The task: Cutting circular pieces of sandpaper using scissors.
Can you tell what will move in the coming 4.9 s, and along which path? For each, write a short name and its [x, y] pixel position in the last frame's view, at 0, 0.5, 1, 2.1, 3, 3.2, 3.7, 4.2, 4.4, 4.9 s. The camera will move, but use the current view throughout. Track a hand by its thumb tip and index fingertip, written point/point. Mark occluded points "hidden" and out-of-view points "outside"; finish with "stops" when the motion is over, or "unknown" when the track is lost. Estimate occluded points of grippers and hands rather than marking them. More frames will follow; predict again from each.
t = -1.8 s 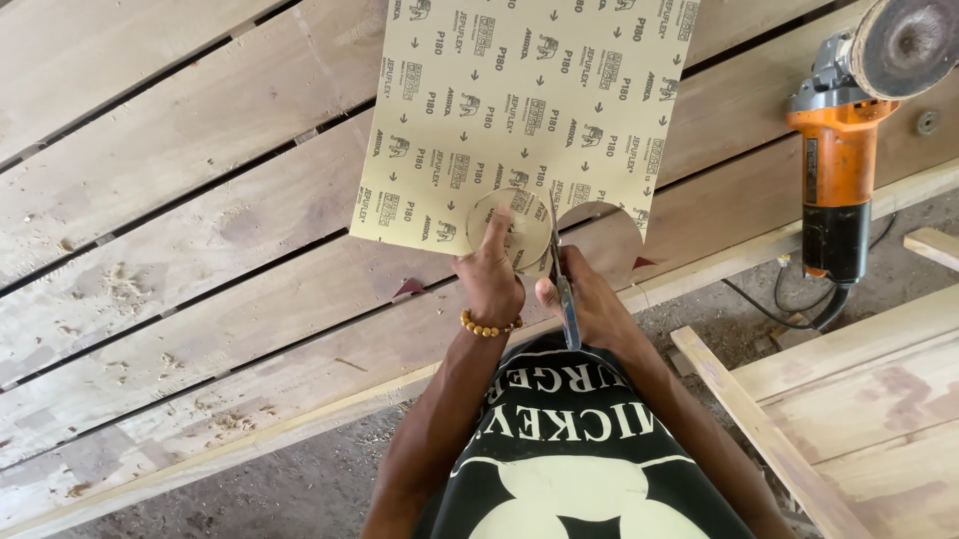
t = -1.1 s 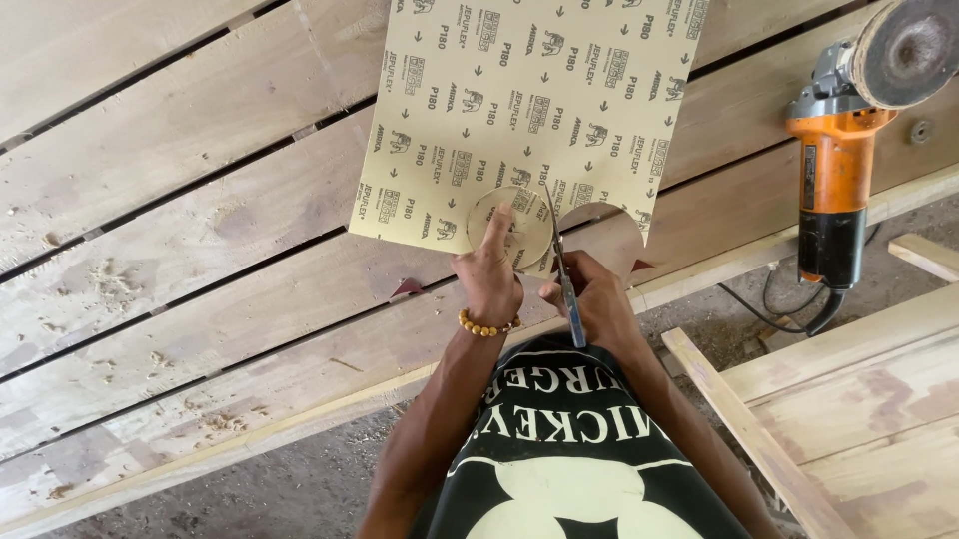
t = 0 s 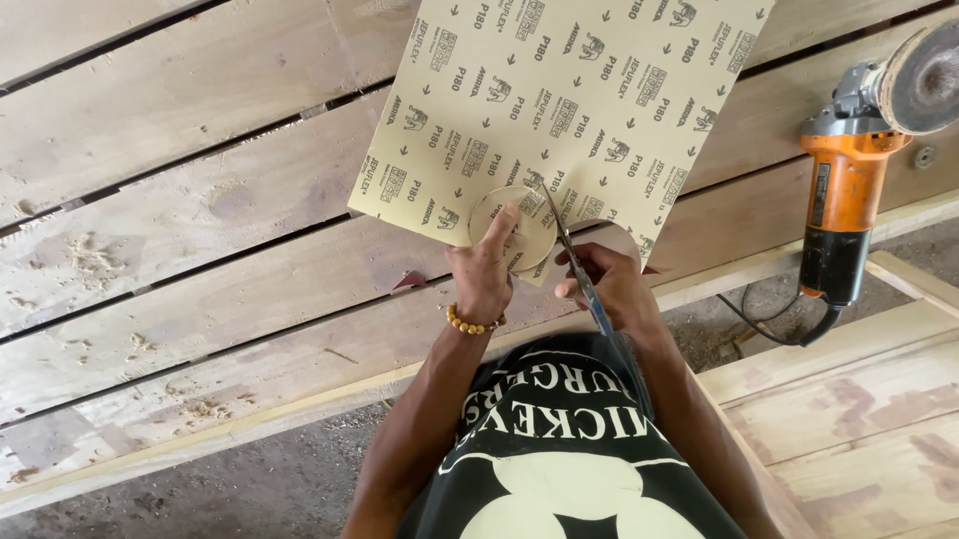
blue-handled scissors: [575, 264] [577, 261] [560, 286] [565, 250] [572, 256] stops
large P180 sandpaper sheet: [569, 82] [575, 84] [581, 74] [599, 75] [625, 70] [638, 68] [638, 68] [637, 65] [653, 70] [654, 70]
P80 sandpaper template disc: [512, 229] [512, 233] [497, 231] [498, 244] [512, 251] [514, 253] [519, 256] [516, 260] [516, 265] [515, 269]
left hand: [510, 201]/[481, 191] [510, 210]/[482, 195] [498, 209]/[477, 196] [500, 223]/[475, 206] [512, 232]/[491, 216] [517, 234]/[498, 221] [522, 240]/[505, 226] [523, 239]/[508, 229] [527, 250]/[518, 240] [525, 255]/[509, 241]
right hand: [552, 295]/[562, 266] [552, 283]/[563, 249] [564, 316]/[540, 307] [560, 263]/[552, 264] [564, 290]/[560, 257] [570, 297]/[565, 257] [576, 296]/[566, 254] [589, 299]/[574, 261] [589, 289]/[557, 281] [583, 306]/[568, 265]

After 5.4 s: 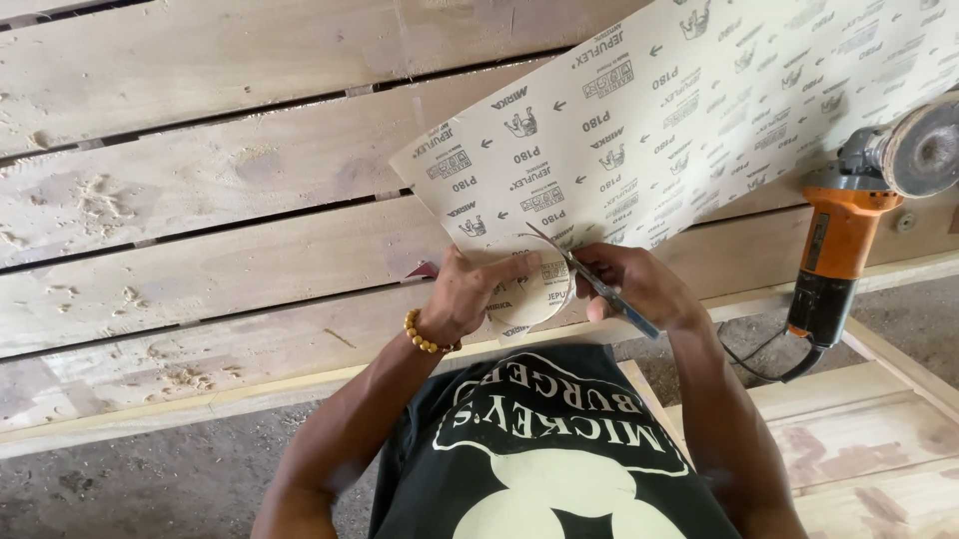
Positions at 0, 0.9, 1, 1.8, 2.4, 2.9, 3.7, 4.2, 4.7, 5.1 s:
blue-handled scissors: [583, 273] [599, 255] [599, 254] [611, 250] [606, 241] [602, 239] [608, 223] [609, 172] [621, 80] outside
large P180 sandpaper sheet: [704, 105] [731, 105] [730, 103] [756, 111] [755, 106] [731, 110] [730, 94] [713, 87] [731, 76] [890, 99]
P80 sandpaper template disc: [527, 280] [535, 274] [535, 275] [539, 271] [539, 265] [532, 261] [537, 257] [508, 215] [512, 154] [556, 23]
left hand: [540, 266]/[514, 254] [560, 250]/[530, 251] [560, 252]/[537, 254] [547, 254]/[552, 244] [551, 249]/[545, 246] [542, 248]/[541, 237] [547, 248]/[538, 229] [524, 203]/[510, 187] [428, 231]/[471, 33] outside
right hand: [586, 317]/[573, 272] [605, 303]/[587, 256] [609, 302]/[592, 258] [633, 293]/[607, 263] [610, 297]/[599, 251] [606, 292]/[589, 246] [621, 281]/[604, 234] [557, 207]/[574, 167] [548, 138]/[577, 89] outside

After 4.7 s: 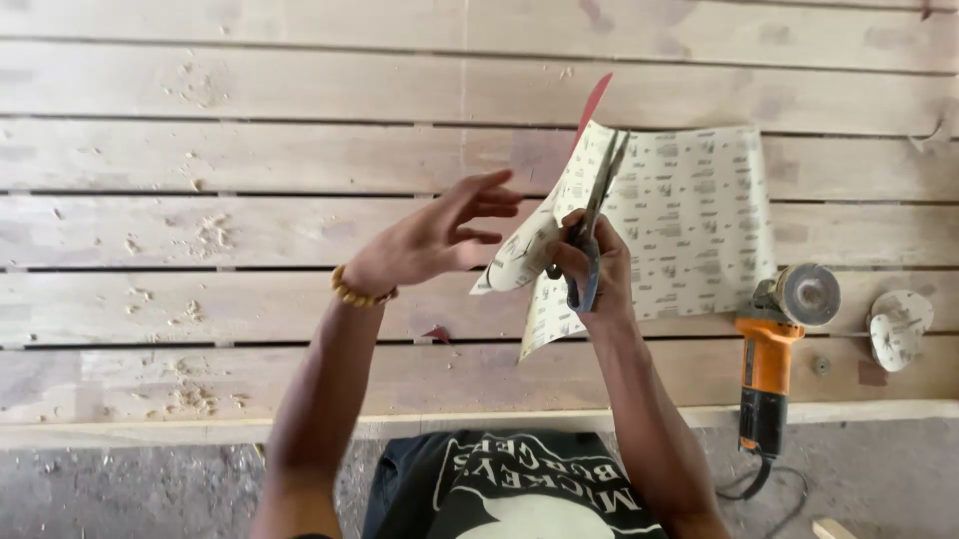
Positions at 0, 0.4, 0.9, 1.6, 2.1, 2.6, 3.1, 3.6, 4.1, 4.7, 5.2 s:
blue-handled scissors: [592, 222] [687, 148] [888, 265] [858, 320] [910, 313] [817, 224] [838, 204] [873, 209] [899, 247] [891, 248] [866, 237]
large P180 sandpaper sheet: [652, 225] [721, 226] [898, 434] outside outside hidden outside outside outside outside outside
P80 sandpaper template disc: [523, 258] [578, 156] [718, 106] [822, 190] [814, 272] [821, 362] [801, 297] [830, 337] [822, 303] [777, 297] [761, 338]
left hand: [487, 264]/[515, 180] [586, 138]/[574, 103] [777, 28]/[708, 39] [925, 108]/[793, 124] [887, 212]/[749, 220] unknown
right hand: [547, 249]/[566, 224] [615, 156]/[651, 136] [785, 349]/[783, 205] [821, 423]/[761, 275] [884, 445]/[796, 237] [732, 323]/[756, 157] [728, 316]/[766, 170] [753, 313]/[801, 166] [795, 364]/[816, 182] [782, 365]/[808, 179] [744, 326]/[798, 223]

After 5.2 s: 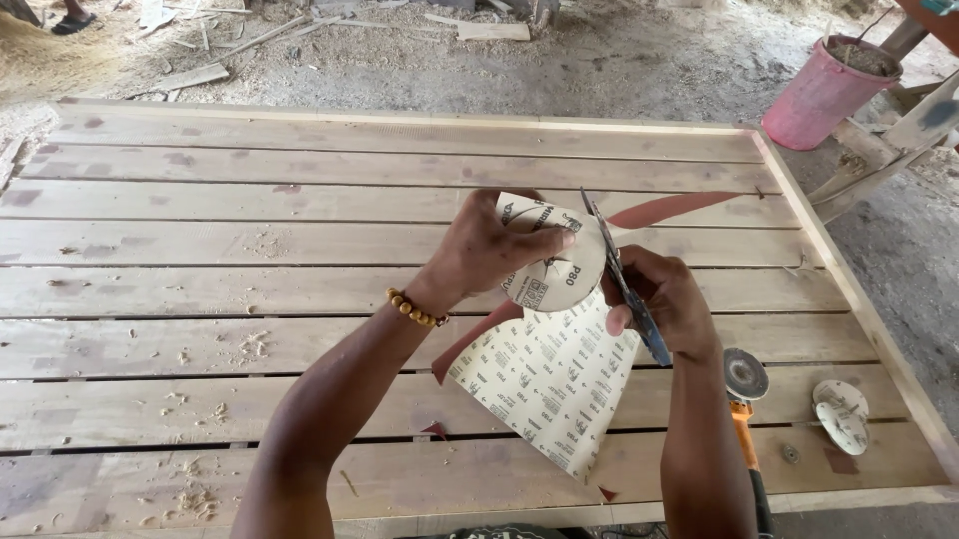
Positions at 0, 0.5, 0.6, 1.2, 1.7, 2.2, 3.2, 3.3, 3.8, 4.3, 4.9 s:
blue-handled scissors: [622, 280] [617, 294] [617, 295] [608, 306] [617, 331] [657, 336] [621, 379] stops
large P180 sandpaper sheet: [551, 352] [541, 365] [537, 366] [527, 328] stops
P80 sandpaper template disc: [556, 262] [548, 279] [547, 279] [535, 289] [554, 355] [578, 345] [573, 342] [572, 342] [572, 342] [570, 342] [567, 353]
P180 sandpaper disc: hidden hidden hidden [523, 243] [566, 321] [584, 317] [579, 310] [578, 308] [578, 309] [574, 307] [572, 319]
left hand: [557, 242]/[554, 243] [558, 259]/[551, 259] [558, 262]/[552, 261] [551, 274]/[536, 274] [574, 353]/[572, 348] [603, 335]/[592, 318] [600, 323]/[578, 328] [600, 322]/[578, 327] [597, 324]/[577, 325] [592, 327]/[573, 326] [587, 342]/[574, 330]
right hand: [600, 330]/[603, 285] [613, 353]/[591, 290] [612, 354]/[591, 292] [592, 352]/[595, 316] [582, 347]/[601, 312] [615, 340]/[633, 325] [600, 398]/[597, 380] [602, 400]/[597, 381] [591, 396]/[600, 383] [594, 400]/[601, 375] [599, 409]/[604, 380]

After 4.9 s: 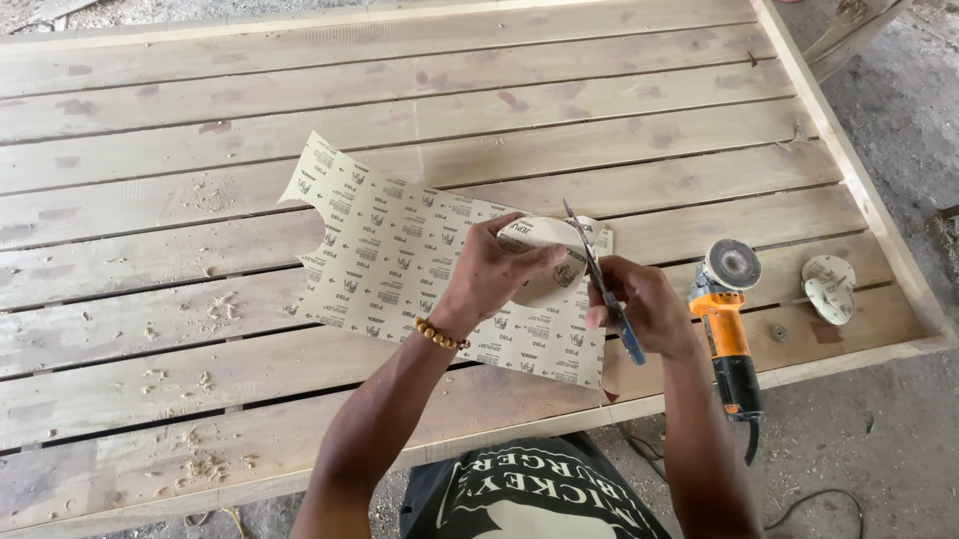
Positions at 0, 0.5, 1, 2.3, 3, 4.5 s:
blue-handled scissors: [599, 283] [612, 289] [609, 289] [597, 286] [555, 336] [532, 339]
P80 sandpaper template disc: [541, 271] [550, 282] [547, 287] [545, 302] hidden hidden
P180 sandpaper disc: [542, 232] [552, 248] [550, 254] [537, 279] [534, 282] [523, 291]
left hand: [561, 257]/[547, 243] [570, 283]/[558, 263] [571, 285]/[560, 262] [545, 279]/[545, 276] [510, 270]/[527, 266] [506, 287]/[519, 288]
right hand: [580, 324]/[584, 291] [597, 334]/[597, 299] [601, 336]/[599, 301] [570, 295]/[578, 278] [564, 347]/[532, 355] [535, 338]/[520, 367]

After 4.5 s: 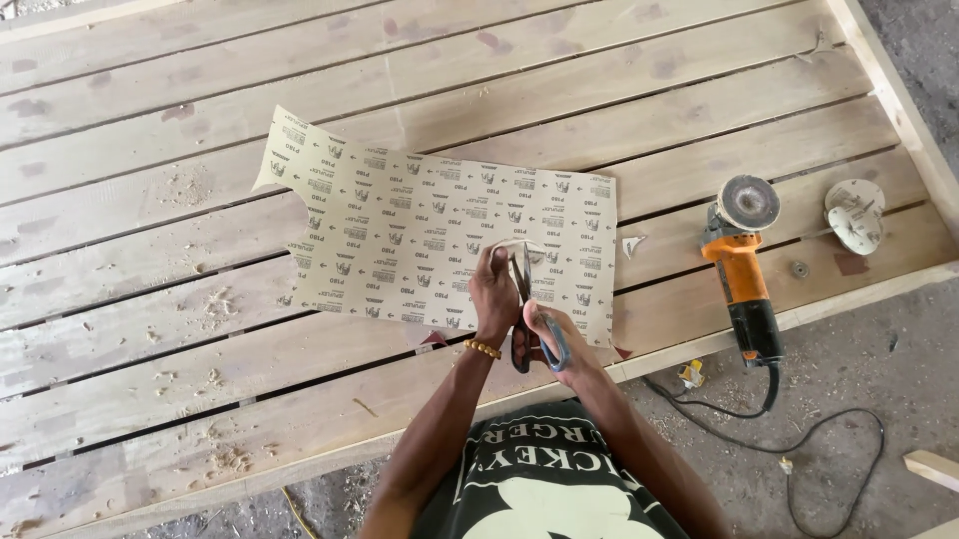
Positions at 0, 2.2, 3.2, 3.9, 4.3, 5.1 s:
blue-handled scissors: [529, 304] [572, 304] [569, 296] [573, 299] [568, 300] [576, 305]
P180 sandpaper disc: [517, 252] [548, 227] [550, 228] [553, 229] [549, 240] [531, 221]
left hand: [498, 249]/[512, 249] [531, 220]/[528, 209] [526, 213]/[533, 219] [533, 217]/[543, 220] [532, 221]/[539, 221] [538, 215]/[518, 205]
right hand: [531, 303]/[519, 333] [562, 334]/[553, 309] [544, 331]/[554, 317] [560, 331]/[561, 319] [548, 333]/[554, 319] [564, 339]/[555, 314]

